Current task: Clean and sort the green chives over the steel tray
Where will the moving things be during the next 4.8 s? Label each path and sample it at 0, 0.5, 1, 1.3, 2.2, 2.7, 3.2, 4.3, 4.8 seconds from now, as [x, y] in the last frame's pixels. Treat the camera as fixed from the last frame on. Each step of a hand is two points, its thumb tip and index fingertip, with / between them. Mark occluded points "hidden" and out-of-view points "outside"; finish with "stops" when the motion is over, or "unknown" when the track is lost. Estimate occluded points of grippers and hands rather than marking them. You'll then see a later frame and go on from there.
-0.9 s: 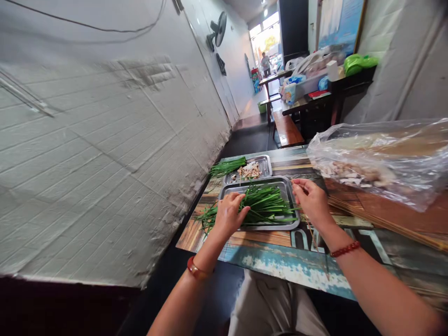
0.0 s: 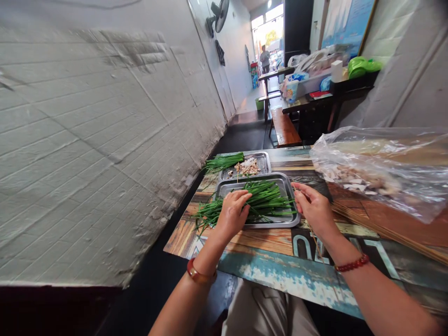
thin bamboo skewer: [309, 229] [317, 242] [304, 240] [301, 242] [306, 244] [305, 244] [304, 245] stops
small bunch of green chives: [265, 204] [270, 202] [265, 205] [267, 204] [268, 204] [269, 204] [268, 204] [273, 207] [271, 207]
left hand: [248, 206]/[253, 196] [267, 204]/[267, 204] [262, 197]/[263, 199] [267, 200]/[268, 202] [266, 199]/[267, 203] [266, 199]/[268, 203] [264, 198]/[267, 202] [271, 204]/[273, 206] [271, 204]/[274, 208]
right hand: [294, 190]/[291, 184] [289, 191]/[286, 189] [281, 200]/[278, 197] [278, 203]/[276, 202] [279, 202]/[278, 199] [280, 203]/[278, 194] [279, 205]/[276, 197] [279, 200]/[279, 205] [280, 201]/[279, 203]

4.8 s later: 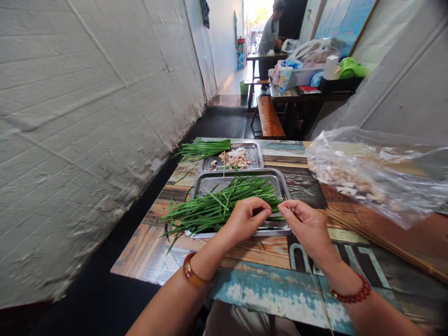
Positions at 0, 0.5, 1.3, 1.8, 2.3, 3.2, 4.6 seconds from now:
thin bamboo skewer: [310, 267] [311, 264] [307, 259] [309, 260] [310, 262] [320, 271] [311, 266]
left hand: [270, 211]/[272, 216] [267, 205]/[267, 208] [267, 206]/[269, 208] [266, 205]/[270, 208] [268, 206]/[271, 210] [256, 232]/[260, 231] [265, 207]/[268, 208]
right hand: [281, 208]/[277, 209] [288, 207]/[282, 195] [276, 216]/[267, 208] [276, 216]/[267, 208] [276, 214]/[269, 215] [282, 207]/[280, 203] [275, 216]/[270, 209]

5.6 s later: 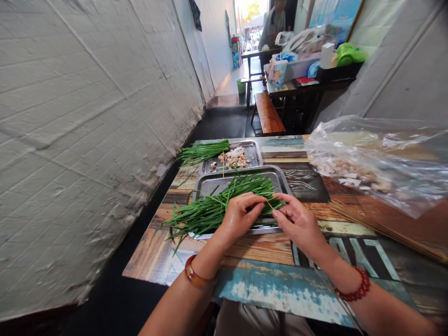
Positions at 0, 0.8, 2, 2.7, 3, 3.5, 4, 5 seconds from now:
thin bamboo skewer: [313, 262] [317, 263] [312, 271] [312, 264] [316, 262] [314, 261] stops
small bunch of green chives: [263, 206] [266, 208] [258, 222] [257, 218] [261, 212] stops
left hand: [264, 204]/[269, 204] [269, 212]/[273, 208] [259, 203]/[257, 202] [252, 199]/[256, 201] [255, 201]/[260, 198] [259, 199]/[263, 201] [261, 201]/[265, 204] [264, 206]/[271, 204]
right hand: [274, 211]/[271, 198] [276, 208]/[277, 201] [269, 225]/[267, 220] [271, 220]/[267, 213] [276, 212]/[271, 208] stops

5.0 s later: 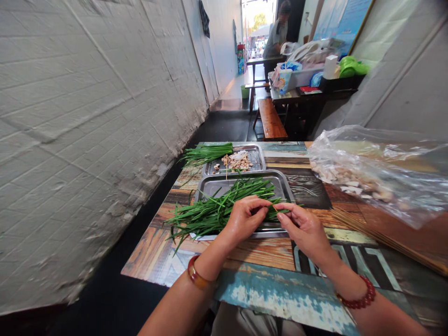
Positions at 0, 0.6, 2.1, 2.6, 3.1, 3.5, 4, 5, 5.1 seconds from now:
thin bamboo skewer: [315, 264] [315, 265] [317, 265] [336, 260] [342, 272] [347, 285] [332, 277] [334, 275] [332, 269]
small bunch of green chives: [266, 213] [268, 213] [270, 214] [272, 192] [259, 214] [273, 222] [273, 221] [269, 223] [269, 218]
left hand: [268, 209]/[274, 208] [266, 208]/[273, 206] [271, 215]/[275, 217] [250, 201]/[251, 202] [235, 209]/[236, 194] [288, 223]/[281, 233] [289, 227]/[280, 237] [257, 215]/[260, 214] [264, 210]/[267, 211]
right hand: [279, 215]/[273, 210] [277, 215]/[273, 210] [277, 214]/[277, 210] [309, 195]/[311, 192] [291, 216]/[288, 210] [293, 228]/[285, 215] [288, 228]/[279, 209] [292, 222]/[287, 216] [293, 217]/[287, 214]

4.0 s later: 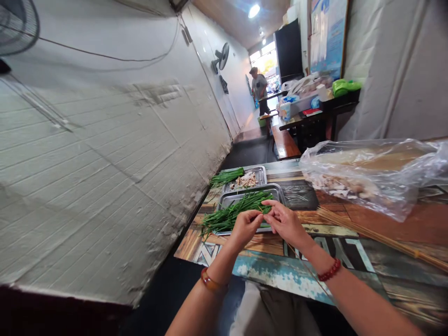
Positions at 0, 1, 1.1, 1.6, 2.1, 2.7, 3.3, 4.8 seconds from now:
thin bamboo skewer: [295, 247] [306, 252] [306, 249] [313, 250] [312, 248] [310, 247] [304, 244] [304, 245]
small bunch of green chives: [256, 212] [262, 218] [262, 216] [270, 217] [272, 215] [272, 215] [270, 212] [270, 212]
left hand: [266, 215]/[264, 224] [253, 213]/[257, 213] [259, 210]/[262, 211] [268, 212]/[268, 209] [266, 209]/[267, 211] [267, 214]/[267, 213] [270, 207]/[270, 210] [272, 209]/[273, 212]
right hand: [264, 215]/[261, 205] [275, 215]/[276, 214] [276, 212]/[277, 213] [283, 215]/[284, 218] [282, 212]/[284, 212] [282, 211]/[284, 211] [280, 211]/[279, 210] [278, 213]/[276, 213]

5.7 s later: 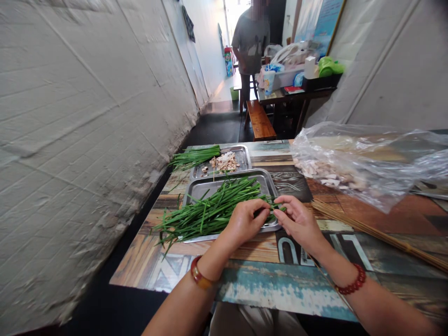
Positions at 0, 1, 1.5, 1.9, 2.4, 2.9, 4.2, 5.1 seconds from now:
left hand: [268, 211]/[272, 213] [254, 207]/[254, 206] [255, 209]/[254, 210] [254, 202]/[256, 207] [261, 207]/[264, 204] [263, 209]/[266, 211] [266, 209]/[269, 212] [270, 216]/[274, 218]
right hand: [275, 210]/[275, 203] [274, 213]/[271, 209] [273, 213]/[271, 210] [274, 213]/[272, 209] [274, 213]/[271, 209] [273, 214]/[271, 211] [273, 213]/[269, 211] [274, 212]/[276, 209]

